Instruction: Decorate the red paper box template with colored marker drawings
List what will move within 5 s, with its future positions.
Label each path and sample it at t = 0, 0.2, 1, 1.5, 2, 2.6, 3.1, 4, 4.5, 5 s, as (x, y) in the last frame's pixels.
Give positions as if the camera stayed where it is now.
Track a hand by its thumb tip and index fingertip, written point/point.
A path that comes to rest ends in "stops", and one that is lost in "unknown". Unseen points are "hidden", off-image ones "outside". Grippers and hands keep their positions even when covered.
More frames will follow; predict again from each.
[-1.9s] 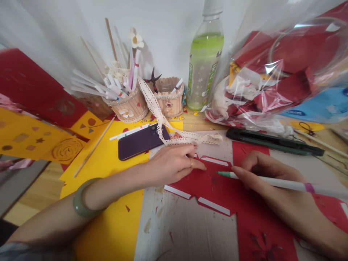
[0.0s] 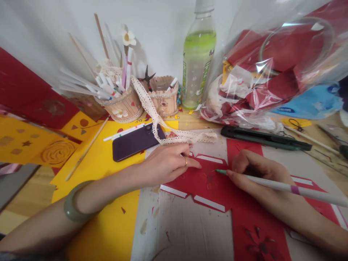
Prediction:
white marker with green tip: (282, 186) (281, 186) (285, 183) (291, 186) (289, 191) (281, 191) (283, 190) (279, 190) (280, 190) (284, 187)
left hand: (189, 161)/(200, 167) (189, 161)/(200, 167) (199, 173)/(210, 178) (200, 176)/(214, 175) (200, 176)/(213, 175) (200, 175)/(209, 174) (198, 168)/(208, 172) (195, 166)/(204, 173) (195, 166)/(204, 173) (192, 163)/(204, 174)
right hand: (227, 169)/(241, 180) (228, 169)/(241, 180) (231, 166)/(243, 175) (234, 165)/(246, 175) (229, 170)/(243, 179) (228, 173)/(241, 184) (226, 173)/(241, 184) (223, 175)/(237, 186) (226, 174)/(239, 186) (227, 174)/(243, 184)

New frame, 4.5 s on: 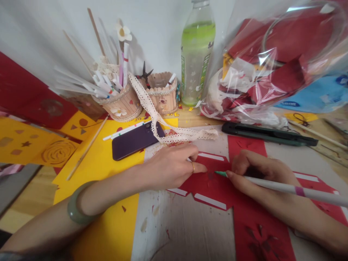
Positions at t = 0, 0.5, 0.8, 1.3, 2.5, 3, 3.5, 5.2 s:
white marker with green tip: (284, 187) (288, 184) (284, 187) (290, 186) (294, 188) (296, 186) (285, 190) (296, 180)
right hand: (227, 172)/(241, 183) (228, 172)/(245, 181) (225, 175)/(240, 185) (229, 171)/(246, 183) (233, 174)/(251, 185) (233, 171)/(253, 184) (226, 177)/(242, 186) (244, 165)/(257, 189)

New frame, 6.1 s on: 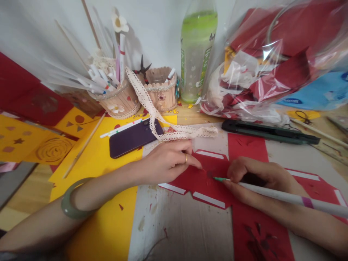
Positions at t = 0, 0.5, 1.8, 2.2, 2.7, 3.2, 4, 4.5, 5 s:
white marker with green tip: (285, 196) (287, 196) (289, 197) (290, 193) (282, 201) (275, 203) (281, 204) (276, 202) (279, 203)
left hand: (189, 159)/(202, 169) (189, 159)/(203, 168) (189, 159)/(203, 169) (188, 159)/(203, 169) (188, 165)/(204, 180) (187, 168)/(203, 181) stops
right hand: (223, 182)/(237, 191) (222, 179)/(239, 191) (224, 180)/(243, 193) (228, 175)/(248, 189) (220, 186)/(239, 195) (217, 183)/(233, 196) (222, 185)/(240, 197) (218, 191)/(235, 198) (220, 184)/(240, 198)

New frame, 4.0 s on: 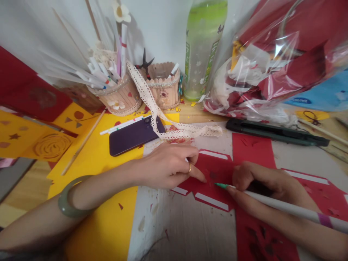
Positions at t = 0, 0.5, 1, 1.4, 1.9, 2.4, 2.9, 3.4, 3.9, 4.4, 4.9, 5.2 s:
white marker with green tip: (291, 209) (285, 207) (289, 208) (284, 211) (283, 194) (276, 196) (278, 197) (279, 199) (276, 196) (274, 198) stops
left hand: (190, 167)/(207, 181) (190, 167)/(206, 181) (190, 168)/(207, 182) (190, 168)/(206, 181) (186, 160)/(197, 173) stops
right hand: (226, 187)/(245, 200) (222, 193)/(240, 201) (225, 186)/(245, 201) (222, 192)/(242, 205) (227, 175)/(242, 183) (217, 183)/(228, 188) (220, 181)/(234, 190) (220, 184)/(234, 194) (220, 180)/(232, 189) (217, 185)/(228, 190) (217, 187)/(229, 192) (216, 188)/(229, 195)

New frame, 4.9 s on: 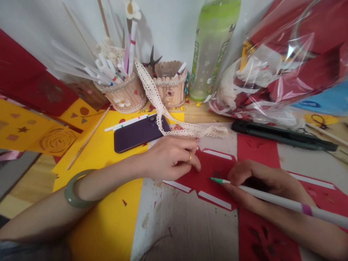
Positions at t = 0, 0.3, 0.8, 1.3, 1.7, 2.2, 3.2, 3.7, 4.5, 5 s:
white marker with green tip: (283, 202) (282, 202) (293, 192) (286, 196) (284, 196) (286, 195) (285, 196) (285, 196) (277, 194) (281, 193)
right hand: (222, 187)/(234, 193) (221, 189)/(235, 196) (236, 175)/(252, 187) (227, 175)/(237, 182) (226, 179)/(238, 186) (227, 174)/(239, 183) (229, 177)/(241, 188) (226, 178)/(240, 187) (222, 177)/(232, 184) (224, 175)/(234, 184)

